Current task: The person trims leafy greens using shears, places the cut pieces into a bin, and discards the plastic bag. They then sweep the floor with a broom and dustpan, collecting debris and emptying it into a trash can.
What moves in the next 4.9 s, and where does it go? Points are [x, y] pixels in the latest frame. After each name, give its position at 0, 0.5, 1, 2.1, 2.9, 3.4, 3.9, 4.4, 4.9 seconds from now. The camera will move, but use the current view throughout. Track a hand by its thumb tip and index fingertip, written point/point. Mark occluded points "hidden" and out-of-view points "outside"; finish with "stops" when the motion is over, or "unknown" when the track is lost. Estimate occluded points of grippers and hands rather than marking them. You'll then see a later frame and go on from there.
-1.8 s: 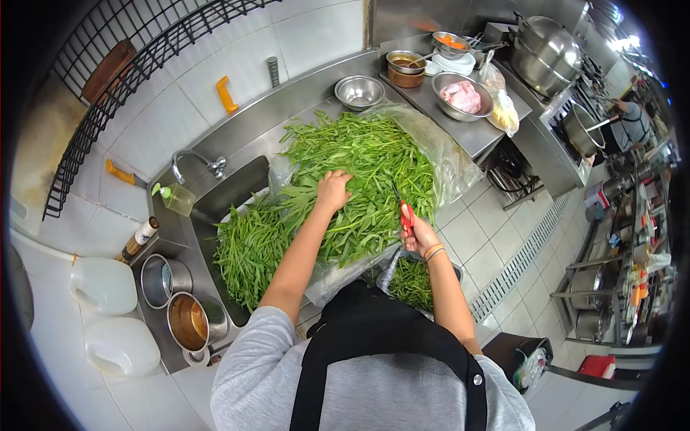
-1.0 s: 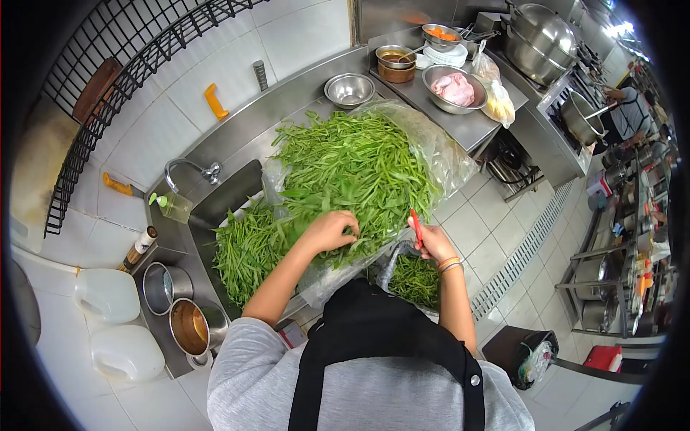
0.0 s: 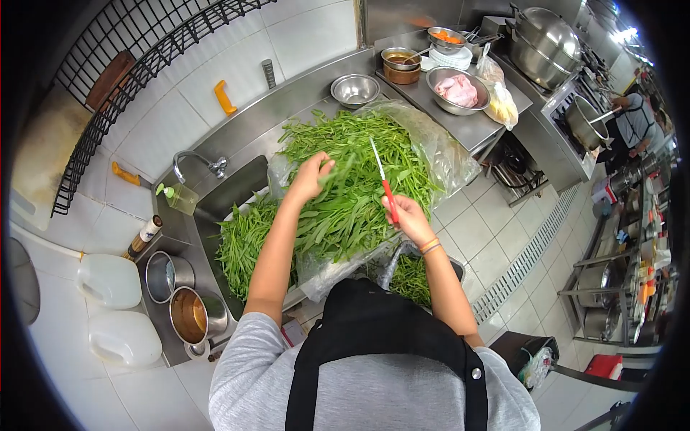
red-handled shears: [386, 186] [389, 207] [390, 209] [394, 209] [372, 209] [395, 214] [410, 211] [368, 217] [378, 208]
bunch of leafy green stalks: [336, 175] [332, 199] [334, 181] [291, 130] [354, 181] [351, 207] [338, 179] [331, 189] [332, 168]
left hand: [333, 161]/[325, 162] [327, 188]/[320, 187] [331, 170]/[330, 167] [303, 132]/[293, 137] [353, 182]/[348, 181] [355, 199]/[348, 193] [323, 165]/[318, 162] [327, 189]/[326, 182] [329, 173]/[325, 163]
right hand: [385, 197]/[393, 214] [383, 205]/[395, 224] [391, 215]/[394, 233] [391, 217]/[397, 237] [372, 208]/[378, 232] [392, 210]/[396, 232] [409, 213]/[407, 234] [364, 221]/[377, 238] [378, 216]/[382, 232]

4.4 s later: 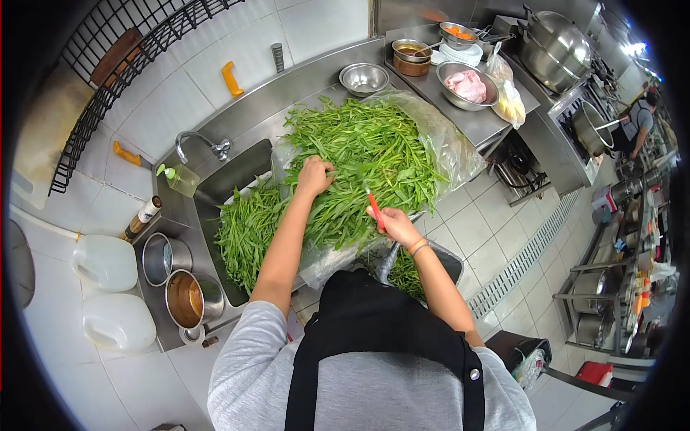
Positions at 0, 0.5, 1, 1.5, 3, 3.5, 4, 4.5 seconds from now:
red-handled shears: [373, 205] [385, 195] [382, 190] [373, 212] [385, 195] [399, 224] [396, 228] [397, 213]
bunch of leafy green stalks: [336, 176] [339, 153] [345, 163] [334, 176] [263, 211] hidden hidden hidden
bunch of leafy green stalks: hidden hidden hidden hidden hidden [355, 161] [337, 128] [350, 183]
left hand: [332, 175]/[331, 168] [337, 158]/[333, 148] [345, 168]/[340, 162] [335, 179]/[329, 178] [274, 196]/[266, 179] [350, 162]/[345, 153] [321, 142]/[315, 136] [345, 187]/[343, 182]
right hand: [370, 209]/[381, 227] [384, 204]/[387, 220] [385, 198]/[385, 215] [380, 208]/[379, 234] [383, 192]/[393, 216] [394, 224]/[414, 243] [391, 229]/[411, 244] [394, 217]/[407, 236]

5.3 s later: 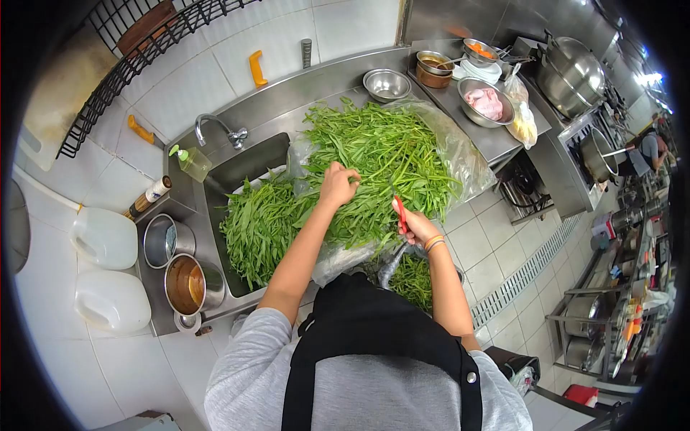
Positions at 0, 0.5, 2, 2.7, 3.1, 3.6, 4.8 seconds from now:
red-handled shears: [399, 208] [387, 204] [420, 204] [420, 212] [395, 191] [373, 194] [409, 231]
bunch of leafy green stalks: [361, 186] [350, 177] hidden hidden hidden hidden hidden
bunch of leafy green stalks: hidden hidden [377, 130] [353, 168] [363, 170] [340, 176] [364, 192]
left hand: [356, 184]/[355, 178] [344, 171]/[339, 168] [369, 123]/[364, 113] [341, 174]/[334, 167] [362, 181]/[359, 164] [339, 176]/[334, 168] [357, 197]/[354, 188]
right hand: [394, 202]/[404, 226] [383, 208]/[396, 225] [412, 215]/[422, 232] [415, 206]/[421, 228] [402, 188]/[396, 214] [382, 191]/[377, 217] [411, 219]/[410, 246]

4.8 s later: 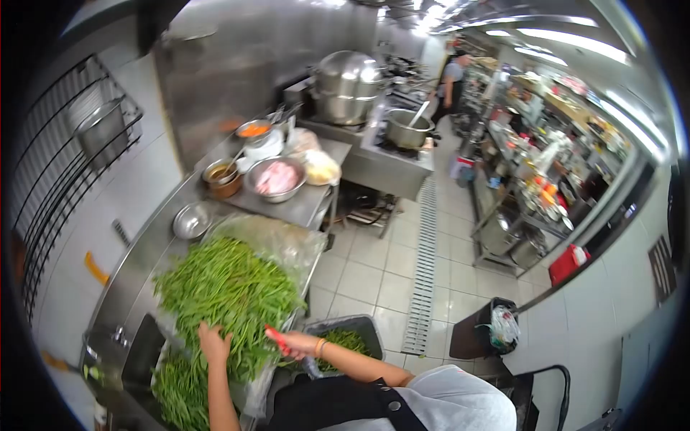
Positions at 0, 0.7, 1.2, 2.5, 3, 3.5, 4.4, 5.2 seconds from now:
red-handled shears: [276, 338] [272, 338] [239, 328] [252, 346] [235, 344] [251, 332] [283, 332] [292, 325]
bunch of leafy green stalks: [229, 329] [202, 318] [207, 327] [210, 346] [191, 361] [182, 383] hidden hidden
left hand: [227, 336]/[220, 331] [196, 323]/[190, 323] [203, 332]/[196, 332] [224, 342]/[218, 342] [206, 355]/[204, 353] [188, 380]/[169, 380] [217, 312]/[212, 301] [210, 320]/[206, 311]
right hand: [268, 330]/[288, 347] [268, 334]/[285, 350] [237, 328]/[253, 339] [248, 341]/[264, 356] [236, 343]/[250, 353] [252, 330]/[263, 347] [281, 336]/[293, 347] [286, 323]/[298, 336]

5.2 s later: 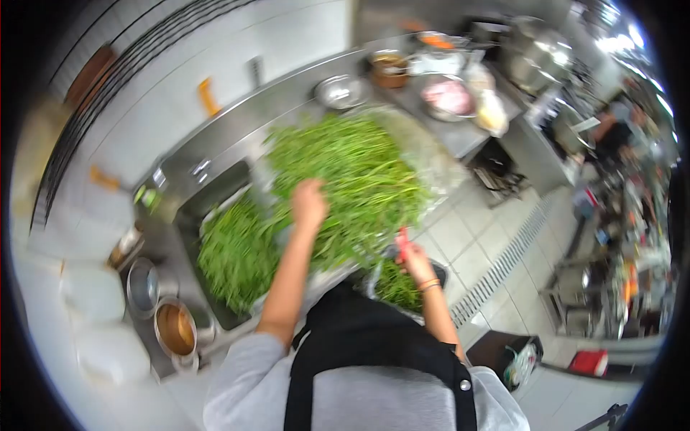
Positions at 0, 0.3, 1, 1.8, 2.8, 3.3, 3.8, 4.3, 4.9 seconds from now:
red-handled shears: [402, 242] [397, 241] [396, 242] [382, 219] [379, 241] [371, 225] [363, 223] [369, 218] [390, 235]
bunch of leafy green stalks: [332, 196] [315, 208] [354, 195] [333, 192] [345, 198] [316, 193] [336, 182] [309, 175] [218, 235]
left hand: [321, 193]/[322, 183] [302, 188]/[298, 181] [342, 212]/[330, 191] [323, 201]/[320, 194] [337, 211]/[329, 204] [304, 188]/[297, 183] [332, 190]/[324, 184] [311, 176]/[306, 168] [220, 230]/[205, 225]
right hand: [400, 238]/[399, 256] [394, 240]/[390, 259] [392, 243]/[392, 256] [381, 227]/[379, 244] [384, 243]/[381, 263] [373, 227]/[374, 245] [365, 219]/[364, 244] [365, 223]/[372, 236] [391, 236]/[387, 256]

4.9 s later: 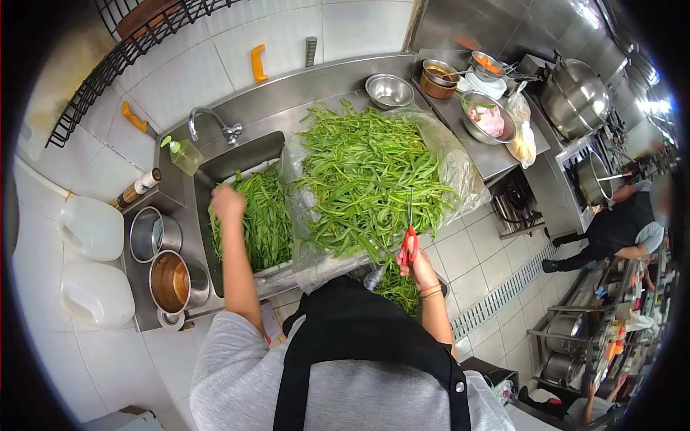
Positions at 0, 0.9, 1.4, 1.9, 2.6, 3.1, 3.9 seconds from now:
red-handled shears: [410, 236] [441, 273] [440, 272] [425, 256] [419, 263] [415, 241] [425, 253]
large handful of leafy greens: hidden [433, 159] [418, 162] [393, 165] hidden hidden hidden
handful of leafy greens: hidden hidden hidden hidden [377, 156] [395, 130] [381, 192]
left hand: [241, 194]/[226, 186] [409, 177]/[406, 159] [388, 186]/[392, 155] [382, 160]/[375, 139] [380, 152]/[376, 152] [374, 141]/[370, 128] [377, 187]/[374, 180]
right hand: [411, 237]/[402, 256] [442, 277]/[427, 287] [440, 274]/[428, 284] [421, 260]/[414, 271] [412, 268]/[410, 282] [413, 234]/[409, 256] [418, 255]/[418, 273]

